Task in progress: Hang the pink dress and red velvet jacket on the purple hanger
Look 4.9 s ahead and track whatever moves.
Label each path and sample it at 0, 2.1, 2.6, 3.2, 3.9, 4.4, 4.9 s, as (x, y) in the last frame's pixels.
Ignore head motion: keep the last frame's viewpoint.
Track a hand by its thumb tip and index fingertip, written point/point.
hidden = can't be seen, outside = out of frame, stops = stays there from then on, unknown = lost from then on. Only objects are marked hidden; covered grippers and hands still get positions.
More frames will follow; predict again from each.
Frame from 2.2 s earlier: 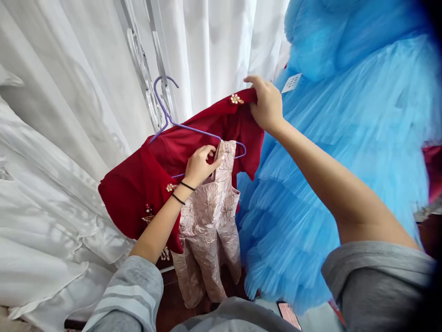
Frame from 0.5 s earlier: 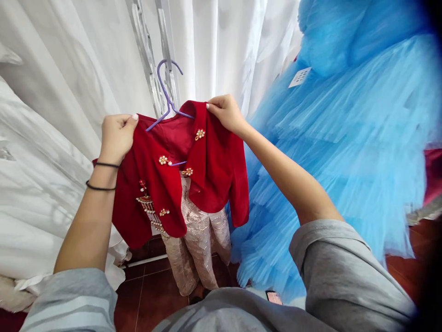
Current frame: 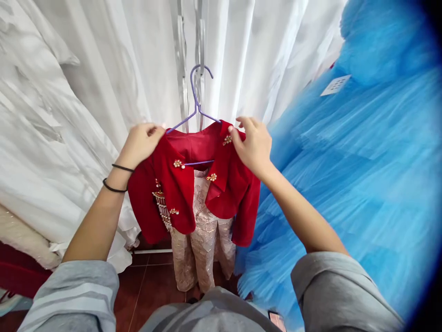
red velvet jacket: (195, 180) (195, 172) (199, 162) (202, 170) (197, 171) (199, 169) (201, 173)
right hand: (232, 125)/(235, 120) (262, 200)/(261, 199) (237, 197)/(234, 190) (183, 201)/(180, 191) (242, 212)/(238, 215) (231, 213)/(234, 226) (184, 157)/(188, 159)

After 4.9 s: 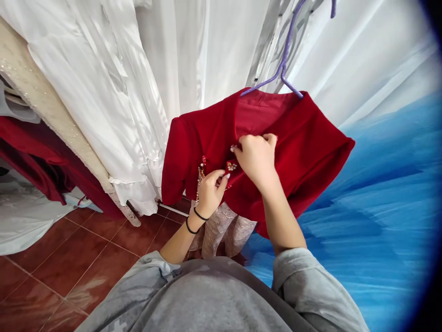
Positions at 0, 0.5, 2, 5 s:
red velvet jacket: (249, 161) (243, 154) (248, 149) (215, 273)
left hand: (226, 175)/(226, 176) (224, 171)/(224, 173) (214, 151)/(215, 151) (188, 145)/(172, 121)
right hand: (238, 138)/(241, 141) (250, 152)/(252, 148) (244, 217)/(243, 224) (241, 209)/(243, 211)

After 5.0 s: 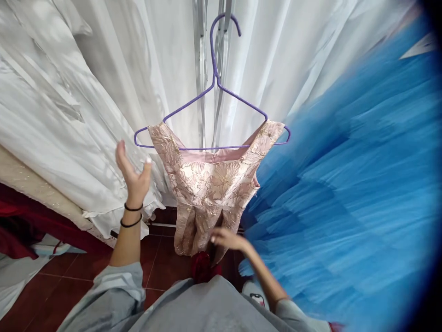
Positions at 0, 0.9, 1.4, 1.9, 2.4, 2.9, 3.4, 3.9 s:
pink brocade dress: (211, 189) (214, 208) (209, 225) (205, 238) (202, 248) (187, 230) (197, 221) (228, 195)
left hand: (154, 160)/(132, 140) (179, 193)/(175, 189) unknown
right hand: (220, 207)/(225, 208) (260, 159)/(260, 157) unknown

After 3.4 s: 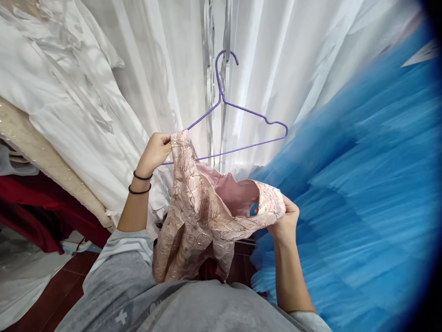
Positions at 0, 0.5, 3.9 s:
red velvet jacket: (209, 270) (209, 270) (223, 217)
pink brocade dress: (204, 217) (232, 196) (217, 202)
purple hanger: (222, 109) (221, 108) (205, 116)
left hand: (182, 141)/(170, 149) (178, 141)/(173, 144) (195, 212)/(192, 202)
right hand: (262, 199)/(265, 192) (305, 133)/(303, 130) (244, 204)/(245, 199)

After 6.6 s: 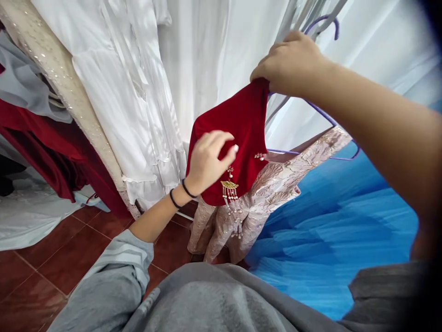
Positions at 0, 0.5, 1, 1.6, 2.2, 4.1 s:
red velvet jacket: (235, 143) (218, 138) (219, 159) (218, 160) (230, 146) (242, 140)
purple hanger: (311, 103) (311, 103) (311, 103) (311, 103) (311, 103) (306, 94)
left hand: (236, 149)/(232, 140) (198, 113)/(192, 124) (252, 117)/(247, 110) (258, 114)/(248, 112) (256, 113)/(243, 101) (259, 111)/(249, 107)
right hand: (271, 82)/(255, 82) (275, 77)/(267, 81) (255, 85)/(247, 75) (277, 140)/(268, 140) (277, 140)/(271, 140) (356, 112)/(343, 118)

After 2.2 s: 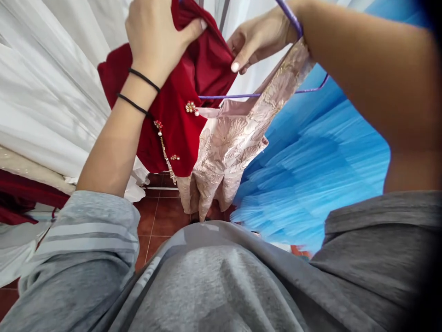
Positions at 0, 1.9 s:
red velvet jacket: (176, 101) (188, 88)
purple hanger: (256, 94) outside
left hand: (193, 35)/(166, 12) (191, 23)/(173, 19)
right hand: (229, 75)/(223, 79) (317, 4)/(302, 21)

